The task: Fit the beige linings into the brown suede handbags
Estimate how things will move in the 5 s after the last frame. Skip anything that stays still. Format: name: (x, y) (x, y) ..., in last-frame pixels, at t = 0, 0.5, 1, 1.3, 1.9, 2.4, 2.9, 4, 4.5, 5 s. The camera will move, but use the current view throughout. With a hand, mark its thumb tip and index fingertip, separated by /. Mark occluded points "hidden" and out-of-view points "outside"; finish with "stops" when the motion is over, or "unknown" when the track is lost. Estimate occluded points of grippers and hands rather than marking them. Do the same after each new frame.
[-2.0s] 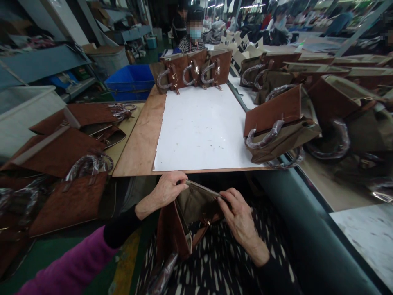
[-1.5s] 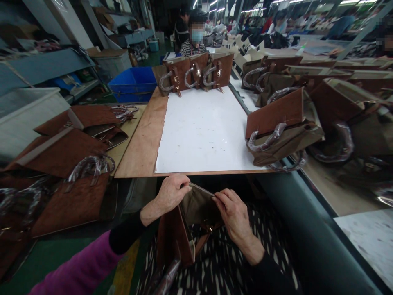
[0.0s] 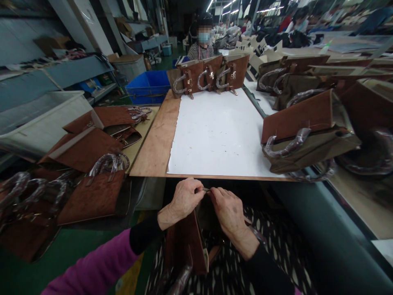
left hand: (199, 192)/(199, 197) (187, 196)/(198, 182) (190, 193)/(201, 195) (195, 195)/(195, 200) (190, 193)/(190, 196) (195, 194)/(199, 194) (194, 203)/(192, 209) (196, 193)/(196, 198) stops
right hand: (212, 193)/(212, 197) (213, 193)/(210, 196) (211, 191)/(209, 195) (212, 191)/(210, 197) (207, 188)/(203, 189) (206, 189)/(203, 190) (214, 207)/(216, 209) (213, 203)/(212, 202) (209, 197)/(207, 200) (208, 196)/(207, 200)

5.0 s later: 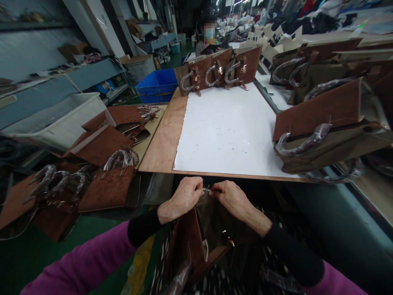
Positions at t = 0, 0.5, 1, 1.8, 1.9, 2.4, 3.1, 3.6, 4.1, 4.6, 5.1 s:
brown suede handbag with beige lining: (201, 234) (201, 236) (200, 236) (200, 238) (206, 226) (201, 215) (200, 246) (200, 242) (201, 242) (202, 239) (203, 238)
left hand: (199, 192)/(199, 195) (198, 192)/(200, 192) (193, 191)/(200, 181) (192, 201)/(189, 185) (186, 214)/(183, 191) (169, 202)/(182, 194) (171, 216)/(179, 209) (176, 205)/(181, 205) (177, 205)/(181, 203) (186, 202)/(193, 202) (209, 206)/(212, 205)
right hand: (213, 193)/(212, 198) (207, 196)/(203, 195) (207, 195)/(206, 198) (208, 194)/(208, 198) (215, 186)/(214, 190) (222, 181)/(222, 184) (234, 228)/(241, 236) (231, 223)/(240, 231) stops

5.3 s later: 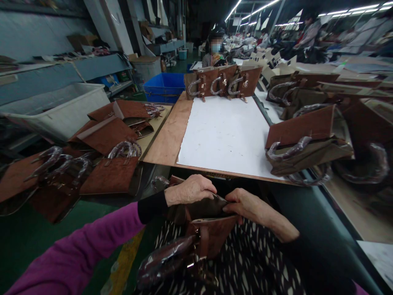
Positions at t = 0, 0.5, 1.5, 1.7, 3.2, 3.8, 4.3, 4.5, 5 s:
brown suede handbag with beige lining: (201, 221) (203, 219) (203, 217) (204, 216) (205, 214) (204, 214) (200, 212) (198, 212) (195, 216)
left hand: (214, 197)/(216, 198) (215, 195)/(213, 196) (213, 191)/(218, 193) (214, 190)/(219, 193) (209, 189)/(211, 188) (210, 189)/(210, 193) (191, 184)/(189, 185) (179, 184)/(181, 186) (183, 186)/(186, 190)
right hand: (226, 210)/(231, 217) (223, 205)/(225, 207) (220, 196)/(224, 202) (220, 196)/(224, 202) (220, 193)/(220, 198) (218, 192)/(216, 198) (216, 192)/(217, 199) (213, 193)/(213, 198) (189, 186)/(190, 194)

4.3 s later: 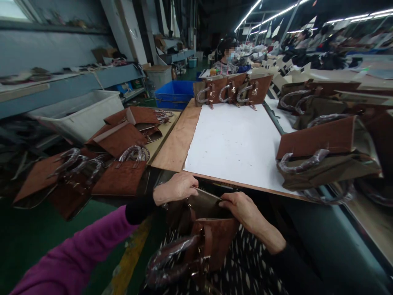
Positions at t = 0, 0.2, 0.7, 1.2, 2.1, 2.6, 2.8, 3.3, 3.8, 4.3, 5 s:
brown suede handbag with beige lining: (205, 223) (204, 222) (200, 227) (203, 229) (219, 218) (205, 230) (216, 238) (206, 230) (201, 225) (199, 227) (197, 226)
left hand: (197, 193)/(195, 194) (185, 192)/(187, 194) (189, 194)/(192, 198) (188, 195)/(190, 199) (181, 195)/(181, 181) (175, 228)/(183, 205) (182, 234)/(187, 213) (164, 207)/(174, 205) (167, 208)/(179, 207) stops
right hand: (223, 202)/(223, 210) (220, 204)/(219, 209) (195, 194)/(196, 203) (212, 202)/(210, 208) (246, 202)/(240, 189) (229, 221)/(220, 218) unknown

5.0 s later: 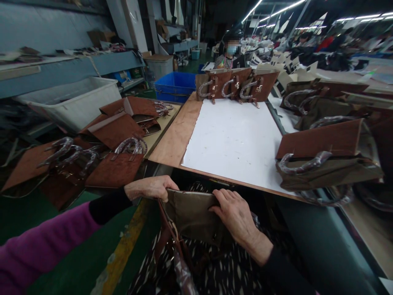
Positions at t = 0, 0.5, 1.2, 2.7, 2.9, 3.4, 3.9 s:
brown suede handbag with beige lining: (193, 223) (193, 224) (188, 225) (185, 227) (184, 225) (187, 227) (193, 228)
left hand: (164, 202)/(178, 205) (164, 203)/(179, 205) (174, 201)/(179, 204) (180, 197)/(170, 200) (179, 196)/(172, 202) (196, 199)/(192, 200) (196, 197)/(191, 202)
right hand: (214, 207)/(213, 197) (213, 198)/(211, 200) (198, 195)/(200, 200) (188, 194)/(186, 200) (199, 195)/(197, 198) (204, 196)/(203, 203) (225, 200)/(220, 207)

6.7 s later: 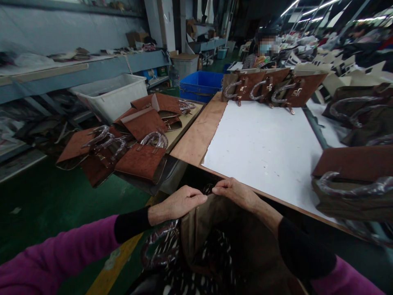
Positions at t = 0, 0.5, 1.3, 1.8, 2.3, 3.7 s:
left hand: (207, 197)/(195, 207) (210, 201)/(200, 211) (211, 205)/(202, 216) (211, 202)/(204, 208) (210, 199)/(205, 207) (207, 197)/(206, 205)
right hand: (213, 190)/(219, 200) (215, 191)/(215, 196) (218, 198)/(222, 206) (213, 195)/(222, 204) (219, 200)/(213, 201) (219, 196)/(212, 197)

